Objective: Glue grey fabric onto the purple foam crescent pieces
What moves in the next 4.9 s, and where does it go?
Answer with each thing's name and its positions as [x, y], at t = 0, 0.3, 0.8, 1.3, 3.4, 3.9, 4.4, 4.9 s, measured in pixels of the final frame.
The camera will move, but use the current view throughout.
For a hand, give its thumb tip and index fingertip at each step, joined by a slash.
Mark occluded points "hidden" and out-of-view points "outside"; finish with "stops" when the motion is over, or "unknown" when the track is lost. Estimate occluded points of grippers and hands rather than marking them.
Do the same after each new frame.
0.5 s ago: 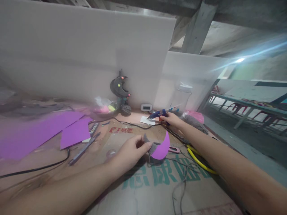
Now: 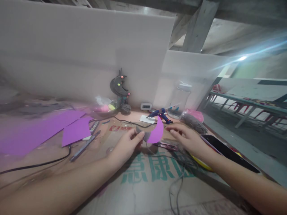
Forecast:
purple foam crescent partly wrapped in grey: [153, 135] [154, 136] [156, 142] [157, 148] [155, 139] [157, 143] [156, 149] [159, 150]
grey yarn strand: [175, 182] [175, 182] [155, 162] [163, 152] [159, 158] [153, 163] [162, 161] [183, 185]
left hand: [146, 132]/[141, 139] [147, 132]/[142, 139] [148, 137]/[145, 142] [151, 140]/[146, 146] [146, 132]/[142, 139] [149, 137]/[146, 142] [150, 142]/[152, 139] [154, 153]/[155, 144]
right hand: [171, 130]/[166, 128] [159, 156]/[152, 148] [157, 169]/[150, 169] [166, 150]/[163, 153] [168, 163]/[159, 149] [159, 177]/[151, 175] [164, 155]/[160, 155] [162, 159]/[160, 148]

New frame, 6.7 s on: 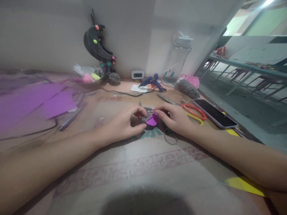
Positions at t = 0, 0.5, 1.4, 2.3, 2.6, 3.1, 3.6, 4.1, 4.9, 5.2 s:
left hand: [145, 124]/[146, 117] [141, 122]/[143, 119] [139, 114]/[143, 107] [142, 110]/[143, 111] [142, 109]/[144, 112] [143, 110]/[145, 114] [144, 114]/[146, 117] [141, 115]/[145, 99] [143, 117]/[149, 112] [142, 115]/[150, 111]
right hand: [156, 112]/[153, 113] [157, 112]/[154, 113] [155, 114]/[152, 114] [154, 118]/[152, 120] [154, 116]/[151, 117] [153, 116]/[150, 116] [155, 117]/[149, 117] [154, 116]/[155, 120] [156, 114]/[157, 119] [156, 114]/[157, 119]

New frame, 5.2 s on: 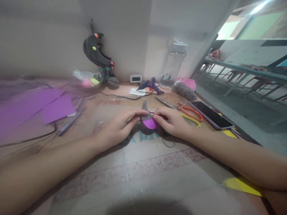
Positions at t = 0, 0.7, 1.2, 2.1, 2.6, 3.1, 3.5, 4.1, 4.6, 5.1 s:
purple foam crescent partly wrapped in grey: [148, 121] [149, 122] [149, 124] [146, 123] [147, 124] [145, 122] [146, 123] [146, 119] [145, 118] [141, 110]
grey yarn strand: [166, 140] [166, 141] [166, 141] [166, 141] [166, 142] [165, 144] [165, 141] [167, 140] [167, 132] [165, 142]
left hand: [140, 118]/[148, 114] [142, 121]/[148, 112] [142, 125]/[150, 117] [140, 123]/[145, 114] [143, 127]/[147, 119] [145, 124]/[145, 126] [143, 117]/[147, 117] [141, 113]/[142, 115] [141, 113]/[142, 115] [137, 107]/[135, 113]
right hand: [154, 117]/[155, 122] [154, 116]/[155, 122] [149, 124]/[156, 125] [152, 119]/[151, 121] [149, 125]/[150, 124] [149, 125]/[148, 127] [156, 111]/[154, 112] [163, 104]/[159, 103] [178, 85]/[175, 87] [146, 120]/[146, 126]

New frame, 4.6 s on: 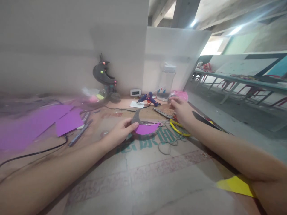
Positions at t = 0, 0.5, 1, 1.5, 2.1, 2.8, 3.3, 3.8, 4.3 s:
purple foam crescent partly wrapped in grey: [143, 128] [140, 121] [145, 126] [143, 128] [140, 117] [143, 126] [147, 135] [144, 134] [142, 136]
small pink thread snips: [149, 123] [149, 123] [149, 123] [149, 123] [149, 123] [149, 123] [148, 119] [176, 90] [140, 134]
grey yarn strand: [165, 140] [161, 148] [163, 149] [163, 149] [164, 145] stops
left hand: [140, 123]/[141, 125] [136, 119]/[135, 123] [140, 124]/[142, 124] [134, 116]/[134, 124] [129, 114]/[128, 121] [133, 117]/[130, 126] [140, 123]/[135, 132] stops
right hand: [170, 99]/[168, 100] [145, 129]/[145, 135] [144, 131]/[147, 138] [145, 133]/[148, 139] [156, 114]/[159, 122] [157, 118]/[155, 119] [153, 122]/[153, 122] [177, 94]/[170, 91] [149, 135]/[142, 130]

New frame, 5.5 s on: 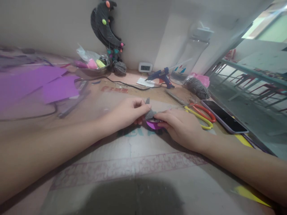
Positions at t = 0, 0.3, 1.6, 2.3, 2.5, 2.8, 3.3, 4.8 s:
purple foam crescent partly wrapped in grey: [152, 122] [152, 122] [151, 121] [161, 119] [162, 118] [160, 116] [162, 115] [159, 123]
small pink thread snips: [155, 120] [155, 119] [153, 120] [172, 92] [165, 99] stops
left hand: [151, 107]/[144, 116] [151, 106]/[144, 116] [151, 108]/[144, 116] [152, 104]/[145, 114] [153, 104]/[144, 114] [151, 100]/[143, 112] [150, 100]/[142, 112] [157, 115]/[156, 119]
right hand: [160, 123]/[154, 119] [160, 122]/[155, 117] [161, 125]/[153, 120] [172, 96]/[166, 88] [167, 101]/[163, 91] [172, 101]/[164, 100] [181, 96]/[158, 104] [166, 112]/[158, 114]

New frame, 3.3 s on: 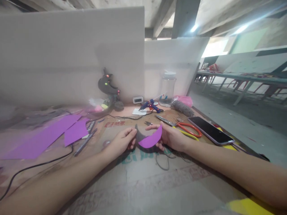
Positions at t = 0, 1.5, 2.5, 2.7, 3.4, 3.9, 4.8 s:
purple foam crescent partly wrapped in grey: [149, 140] [148, 147] [145, 149] [146, 147] [145, 135] stops
grey yarn strand: [162, 160] [162, 160] [160, 163] [160, 161] [145, 143] [154, 155] [154, 155]
left hand: [138, 130]/[134, 140] [144, 141]/[145, 144] [145, 142]/[146, 145] [144, 140]/[144, 143] [139, 132]/[139, 135] [138, 132]/[136, 138] [139, 133]/[137, 138]
right hand: [158, 123]/[146, 132] [150, 137]/[147, 140] [147, 147]/[147, 147] [150, 137]/[151, 139] [153, 156]/[146, 154] [161, 120]/[159, 117] [152, 109]/[154, 107]

